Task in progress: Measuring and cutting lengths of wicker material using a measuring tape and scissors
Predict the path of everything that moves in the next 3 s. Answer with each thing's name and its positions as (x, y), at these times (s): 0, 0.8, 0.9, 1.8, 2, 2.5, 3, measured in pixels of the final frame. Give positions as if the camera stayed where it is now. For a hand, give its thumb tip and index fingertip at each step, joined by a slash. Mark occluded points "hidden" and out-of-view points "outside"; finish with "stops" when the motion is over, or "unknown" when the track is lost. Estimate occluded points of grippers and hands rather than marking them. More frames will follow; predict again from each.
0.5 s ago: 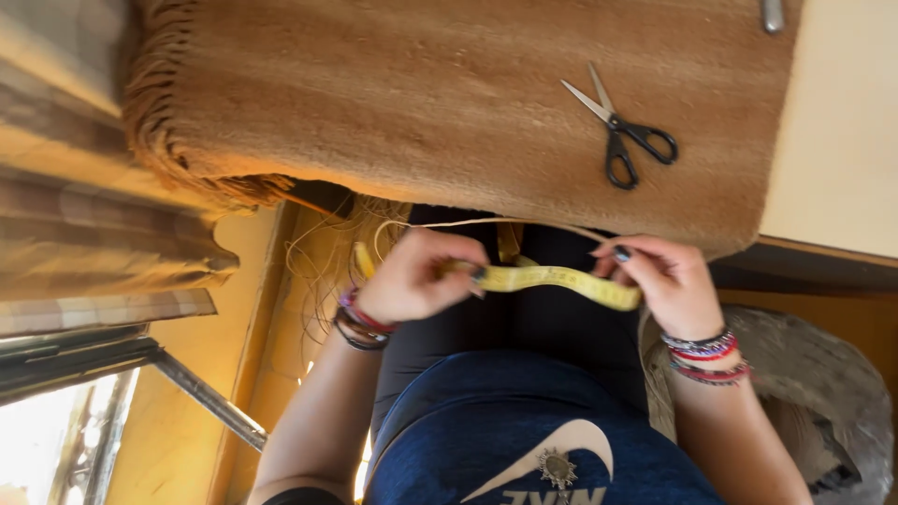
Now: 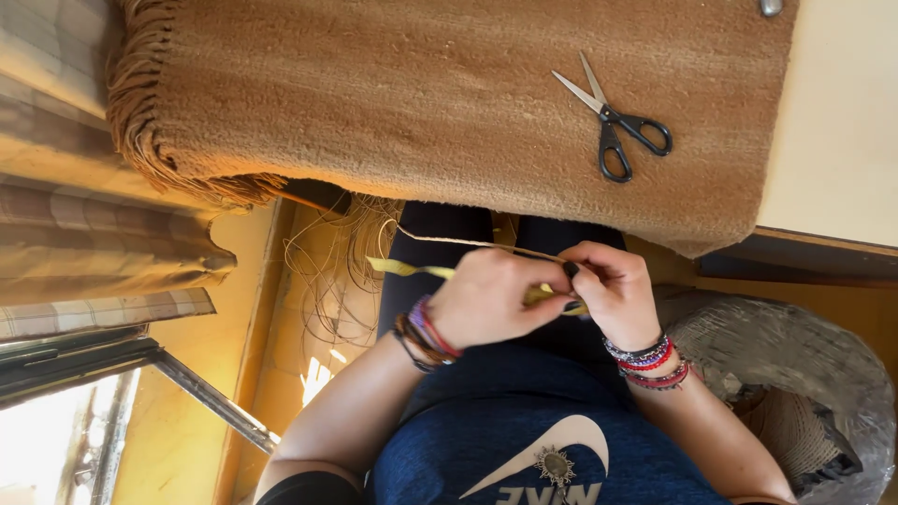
yellow measuring tape: (540, 293) (541, 282) (556, 278) (556, 274) (544, 270) stops
thin wicker strand: (477, 243) (476, 227) (485, 216) (483, 213) (475, 230) (468, 245) (459, 228)
left hand: (559, 304)/(557, 298) (560, 289)/(551, 282) (521, 279)/(514, 274) (514, 270)/(528, 260) (553, 281)/(556, 275) (550, 272)/(559, 293) (525, 249)/(527, 285)
right hand: (575, 267)/(561, 260) (578, 258)/(565, 251) (600, 250)/(587, 244) (580, 249)/(567, 252) (567, 260)/(551, 255) (559, 264)/(542, 249) (569, 271)/(556, 250)

